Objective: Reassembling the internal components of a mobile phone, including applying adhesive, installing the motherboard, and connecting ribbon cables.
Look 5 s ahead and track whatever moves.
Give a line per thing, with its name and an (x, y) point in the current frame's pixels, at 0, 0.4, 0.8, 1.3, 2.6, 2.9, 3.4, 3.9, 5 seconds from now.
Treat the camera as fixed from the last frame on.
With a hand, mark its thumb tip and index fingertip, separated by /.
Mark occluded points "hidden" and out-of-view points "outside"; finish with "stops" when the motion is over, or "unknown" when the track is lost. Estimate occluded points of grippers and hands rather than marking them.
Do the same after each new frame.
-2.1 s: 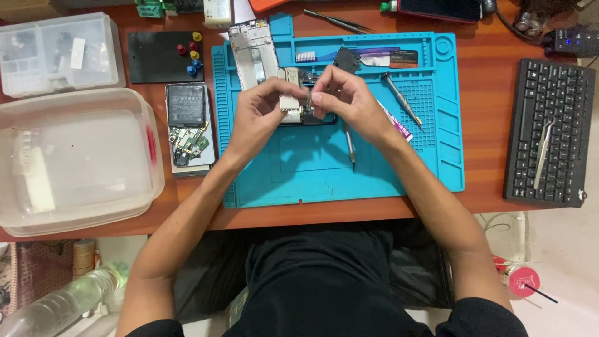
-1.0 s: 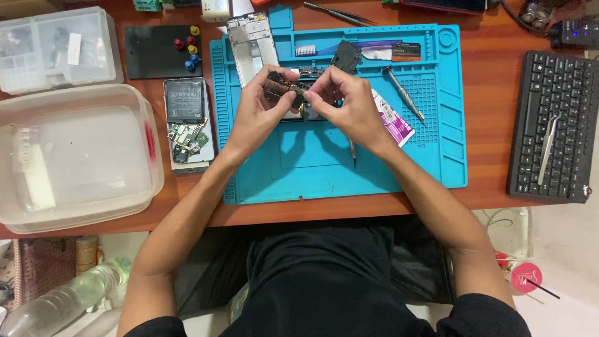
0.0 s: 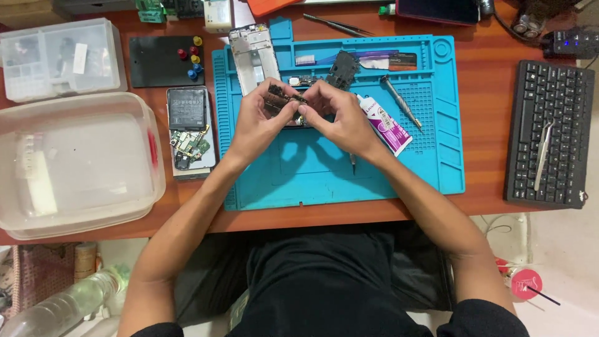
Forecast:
phone motherboard: (283, 101) (285, 99) (283, 100) (283, 100) (263, 91) (270, 90) (274, 94) (280, 92) (278, 88)
left hand: (298, 104)/(297, 94) (294, 100)/(299, 89) (296, 103)/(299, 89) (299, 105)/(299, 91) (278, 86)/(275, 76) (279, 90)/(279, 75) (283, 95)/(285, 74) (289, 96)/(288, 75) (283, 90)/(291, 70)
right hand: (302, 110)/(301, 105) (303, 106)/(301, 103) (303, 104)/(303, 101) (303, 104)/(302, 102) (314, 97)/(304, 81) outside/(425, 313) outside outside (389, 56)/(380, 56)

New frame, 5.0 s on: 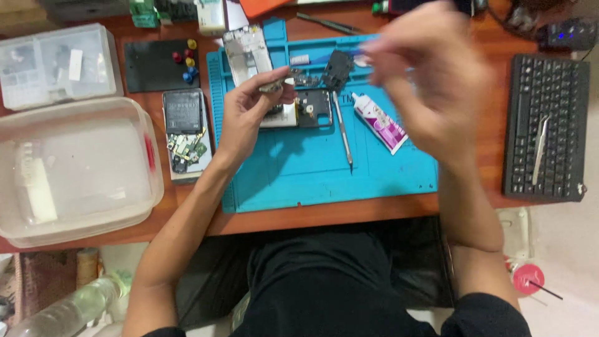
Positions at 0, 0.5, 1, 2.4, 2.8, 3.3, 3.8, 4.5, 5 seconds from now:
phone motherboard: (273, 88) (269, 75) (267, 77) (275, 82) (275, 82) (277, 81) (284, 91) (295, 107) (293, 112)
left hand: (278, 90)/(286, 69) (262, 96)/(272, 60) (261, 96)/(271, 60) (272, 87)/(277, 67) (273, 88)/(277, 68) (273, 88)/(261, 51) (275, 91)/(275, 71) (292, 104)/(300, 87) (288, 99)/(296, 91)
right hand: (380, 52)/(372, 51) (310, 110)/(311, 102) (314, 99)/(315, 91) (325, 85)/(319, 84) (325, 91)/(320, 86) (314, 99)/(320, 92) (313, 88)/(311, 88) (302, 95)/(300, 95) (299, 101)/(295, 103)

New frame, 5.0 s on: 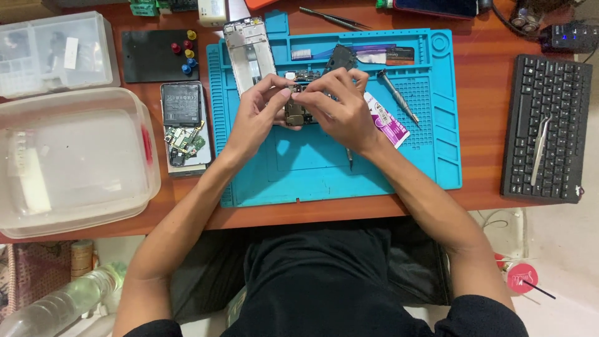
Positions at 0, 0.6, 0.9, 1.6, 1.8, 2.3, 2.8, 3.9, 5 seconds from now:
phone motherboard: (295, 107) (293, 109) (289, 109) (271, 80) (269, 79) (272, 81) stops
left hand: (290, 93)/(298, 85) (288, 92)/(296, 90) (282, 88)/(287, 91) (264, 81)/(261, 49) (265, 80)/(257, 45) (269, 81)/(261, 46) (270, 82)/(265, 49) stops
right hand: (301, 95)/(297, 98) (298, 98)/(295, 102) (295, 107)/(291, 90) (324, 93)/(324, 86) (315, 102)/(314, 95) (305, 107)/(304, 93) (302, 108)/(304, 96) (310, 98)/(312, 87) (313, 99)/(318, 94)

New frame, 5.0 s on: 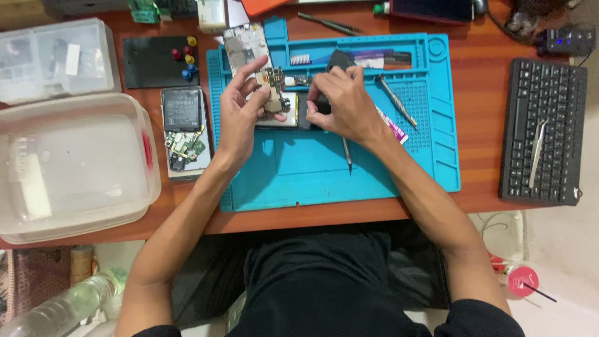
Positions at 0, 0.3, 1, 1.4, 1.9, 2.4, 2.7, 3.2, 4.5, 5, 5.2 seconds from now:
phone motherboard: (271, 90) (271, 91) (279, 93) (280, 96) (281, 97) (281, 98) (282, 101) (285, 101) stops
left hand: (268, 87)/(266, 56) (269, 88)/(268, 57) (281, 100)/(275, 71) (286, 103)/(279, 76) (286, 102)/(284, 75) (286, 100)/(282, 76) (291, 100)/(286, 83) (287, 99)/(289, 80) (295, 105)/(295, 81) stops
right hand: (312, 104)/(317, 99) (313, 101)/(305, 92) (302, 101)/(296, 96) (299, 101)/(294, 97) (301, 102)/(295, 99) (297, 106)/(297, 90) (297, 105)/(296, 104) (300, 108)/(302, 108) (298, 106)/(305, 108) stops

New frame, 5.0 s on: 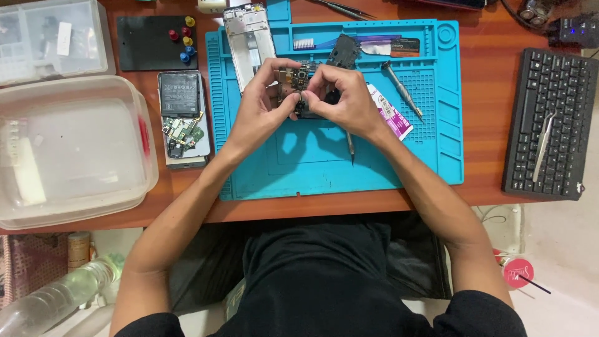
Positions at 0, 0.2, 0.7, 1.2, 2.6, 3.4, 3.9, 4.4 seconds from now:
left hand: (300, 93)/(300, 67) (299, 95)/(299, 67) (296, 95)/(297, 65) (299, 91)/(299, 68) (294, 95)/(297, 70) (288, 87)/(296, 69) stops
right hand: (303, 96)/(309, 96) (302, 94)/(310, 96) (301, 95)/(308, 97) (303, 94)/(309, 97) (305, 102)/(300, 91) (308, 98)/(306, 85) (305, 103)/(300, 91) (303, 103)/(300, 93)

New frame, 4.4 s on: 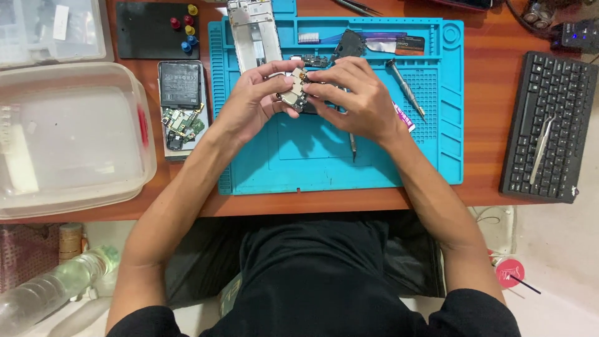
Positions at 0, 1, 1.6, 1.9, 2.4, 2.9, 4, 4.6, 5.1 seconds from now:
phone motherboard: (294, 90) (302, 83) (301, 93) (301, 92) (303, 90) (305, 90) (318, 83) (313, 74) (398, 55)
left hand: (294, 81)/(302, 65) (299, 97)/(310, 50) (290, 114)/(312, 56) (293, 115)/(310, 57) (296, 111)/(308, 60) (303, 105)/(308, 61) (309, 100)/(307, 50) (305, 85)/(288, 77) outside/(365, 329)
right hand: (308, 98)/(306, 87) (313, 93)/(311, 88) (315, 106)/(317, 99) (314, 104)/(316, 97) (313, 105)/(316, 96) (313, 92)/(315, 92) (326, 76)/(319, 76) (329, 79)/(333, 77) (412, 50)/(412, 60)

